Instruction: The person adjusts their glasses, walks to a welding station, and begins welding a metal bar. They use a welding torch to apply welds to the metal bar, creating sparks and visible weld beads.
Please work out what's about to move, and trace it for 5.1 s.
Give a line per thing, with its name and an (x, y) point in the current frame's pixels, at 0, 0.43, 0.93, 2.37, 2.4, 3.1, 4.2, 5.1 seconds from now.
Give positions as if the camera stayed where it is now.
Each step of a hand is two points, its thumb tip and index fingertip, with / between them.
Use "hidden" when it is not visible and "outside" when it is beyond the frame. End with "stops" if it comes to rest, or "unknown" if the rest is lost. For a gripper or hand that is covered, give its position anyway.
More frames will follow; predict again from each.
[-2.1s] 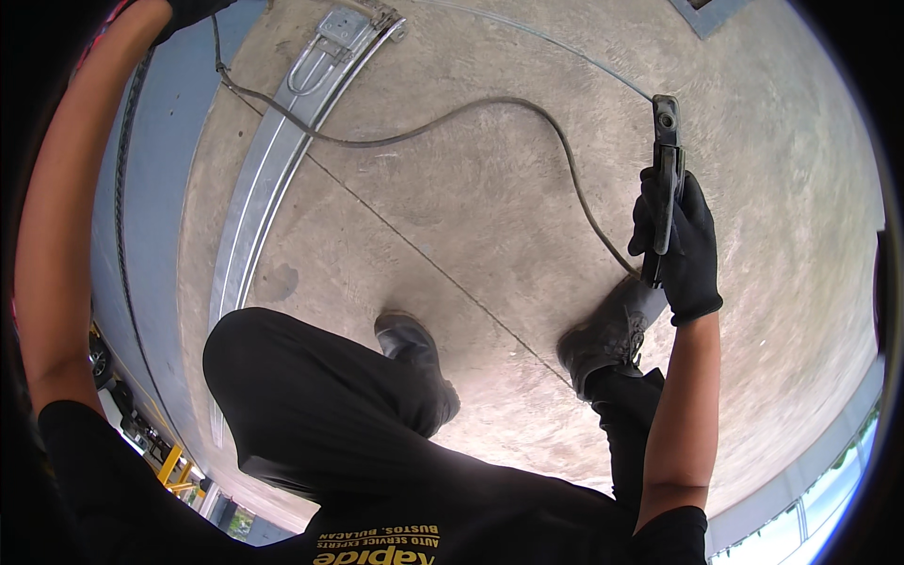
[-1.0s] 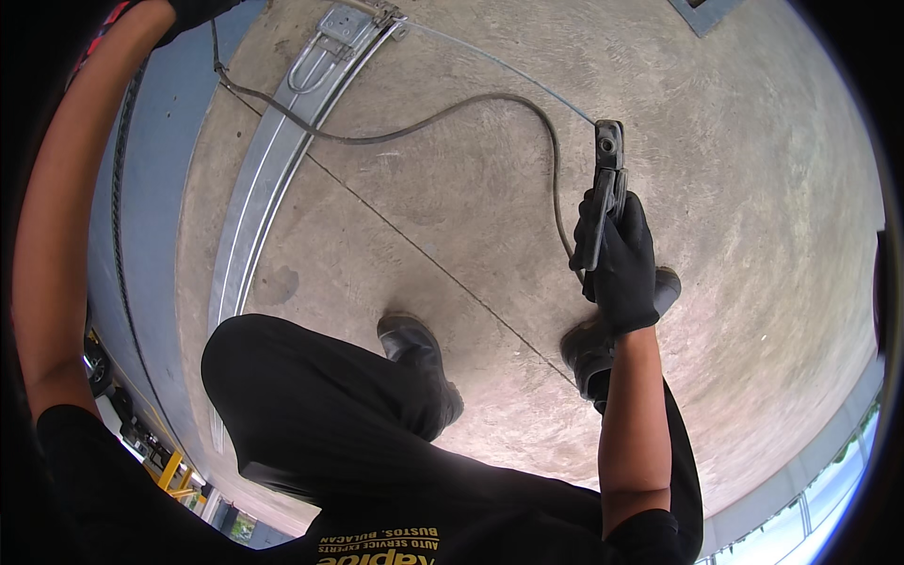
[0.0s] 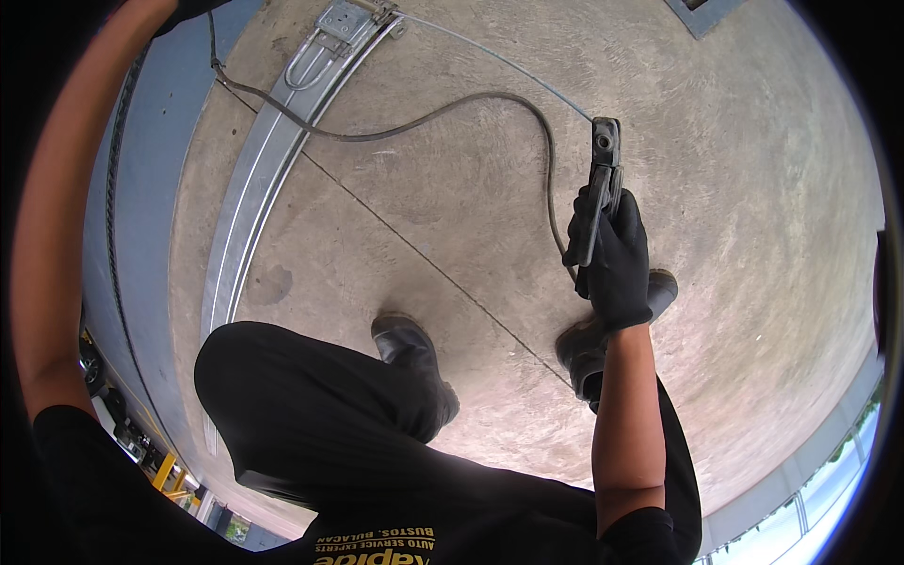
black welding electrode holder with rod: (602, 191) (599, 196) (589, 190) (593, 197) (593, 197) (584, 197) (616, 205) (596, 194)
short metal bar: (363, 3) (361, 3) outside hidden hidden outside stops
right hand: (587, 205)/(580, 206) (585, 204)/(577, 207) (572, 215)/(577, 205) (575, 220)/(579, 220) (575, 221)/(578, 220) (565, 218)/(574, 208) (585, 217)/(591, 207) (570, 211)/(576, 195)

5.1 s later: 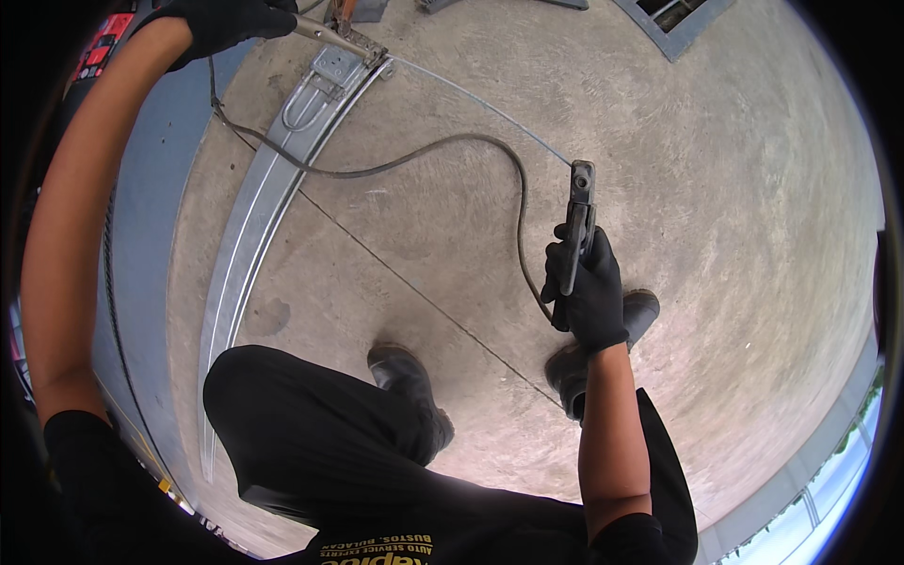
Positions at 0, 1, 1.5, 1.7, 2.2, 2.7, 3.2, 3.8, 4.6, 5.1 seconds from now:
black welding electrode holder with rod: (578, 229) (568, 243) (633, 243) (612, 236) (573, 235) stops
right hand: (553, 247)/(559, 231) (553, 252)/(546, 239) (602, 250)/(599, 238) (587, 251)/(589, 241) (550, 256)/(558, 247) (548, 254)/(554, 246) (543, 255)/(551, 244) (552, 264)/(558, 254) (548, 255)/(553, 245) (548, 257)/(555, 249)

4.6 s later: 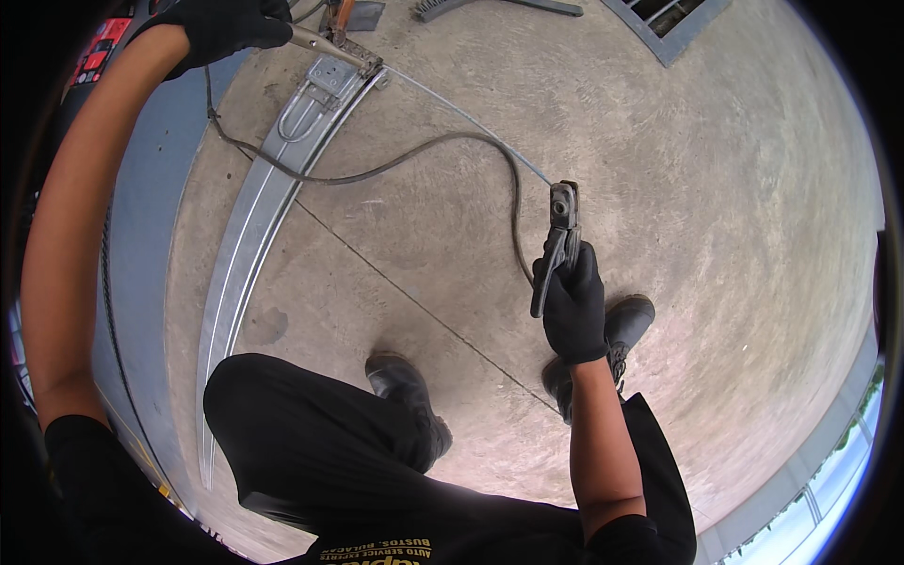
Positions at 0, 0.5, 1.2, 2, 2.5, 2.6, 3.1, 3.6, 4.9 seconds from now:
black welding electrode holder with rod: (562, 246) (561, 245) (581, 251) (563, 246) (563, 245) (562, 245) (591, 255) (561, 247) (554, 266)
right hand: (543, 265)/(548, 255) (544, 267)/(550, 259) (555, 270)/(560, 261) (541, 264)/(547, 251) (541, 264)/(546, 252) (543, 265)/(543, 255) (559, 267)/(566, 254) (544, 268)/(546, 263) (540, 274)/(533, 265)

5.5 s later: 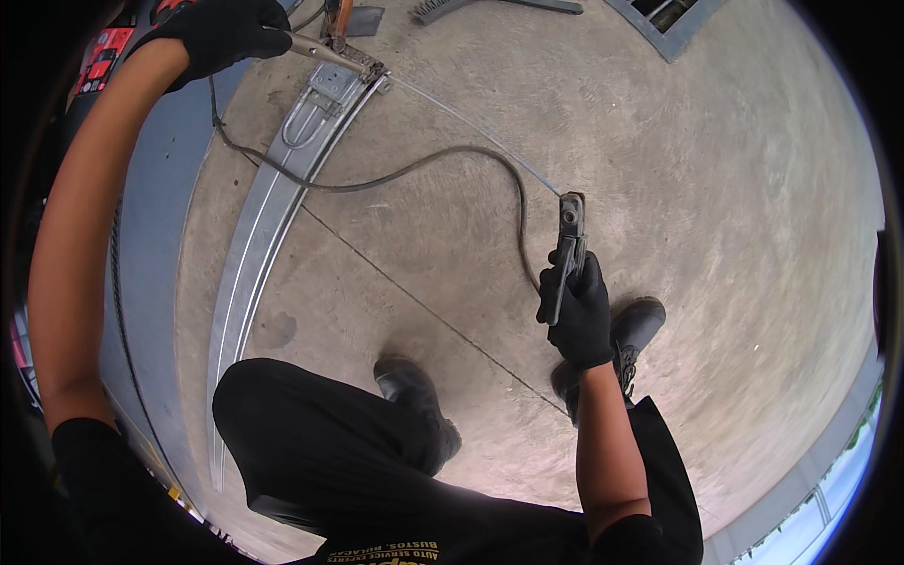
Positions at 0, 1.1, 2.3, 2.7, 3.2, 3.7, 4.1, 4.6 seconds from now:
black welding electrode holder with rod: (569, 256) (574, 249) (565, 249) (617, 249) (562, 247) (562, 246) (605, 248) (568, 246)
right hand: (546, 271)/(553, 259) (546, 267)/(551, 252) (543, 267)/(548, 251) (591, 258)/(591, 246) (539, 264)/(544, 257) (539, 264)/(542, 254) (578, 259)/(581, 248) (547, 256)/(550, 248)

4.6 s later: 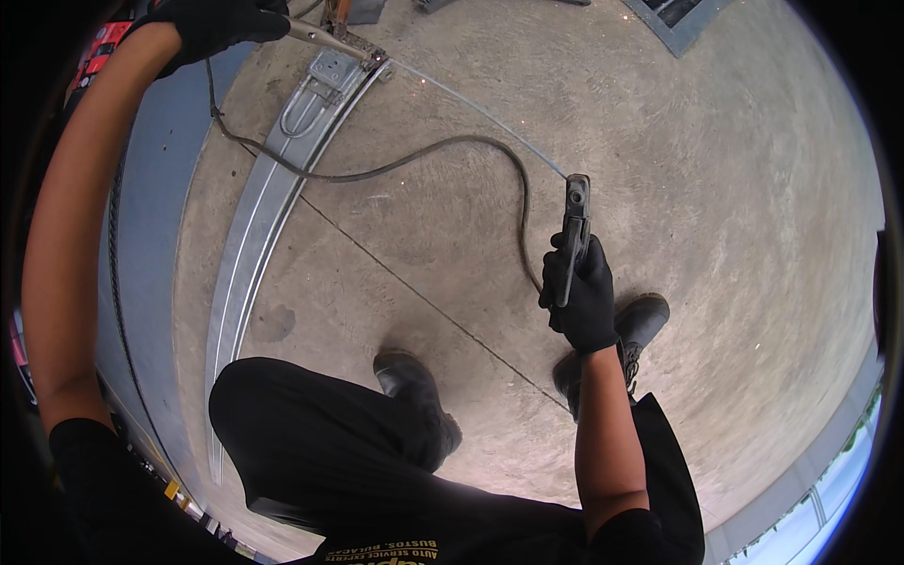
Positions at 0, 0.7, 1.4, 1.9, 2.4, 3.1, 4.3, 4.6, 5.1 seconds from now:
black welding electrode holder with rod: (573, 240) (567, 238) (576, 241) (563, 239) (599, 241) (562, 240) (572, 249) (558, 240) (559, 240)
right hand: (552, 250)/(555, 242) (546, 255)/(549, 244) (552, 250)/(554, 242) (542, 255)/(544, 248) (569, 256)/(572, 243) (537, 256)/(544, 248) (546, 264)/(550, 253) (535, 255)/(540, 250) (537, 256)/(542, 246)

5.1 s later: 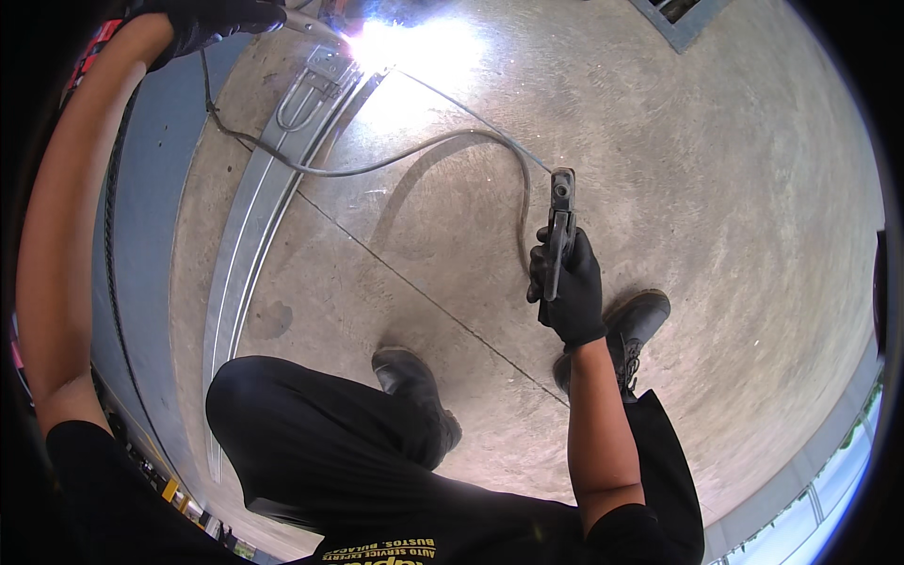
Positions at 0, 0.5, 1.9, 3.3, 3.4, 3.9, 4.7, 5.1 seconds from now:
black welding electrode holder with rod: (561, 234) (583, 238) (591, 238) (566, 240) (555, 238) (549, 235) (591, 232) (548, 227)
right hand: (539, 251)/(544, 240) (557, 252)/(561, 240) (563, 249)/(566, 237) (539, 253)/(545, 241) (531, 253)/(535, 242) (523, 251)/(527, 236) (563, 240)/(564, 229) (527, 242)/(531, 229)

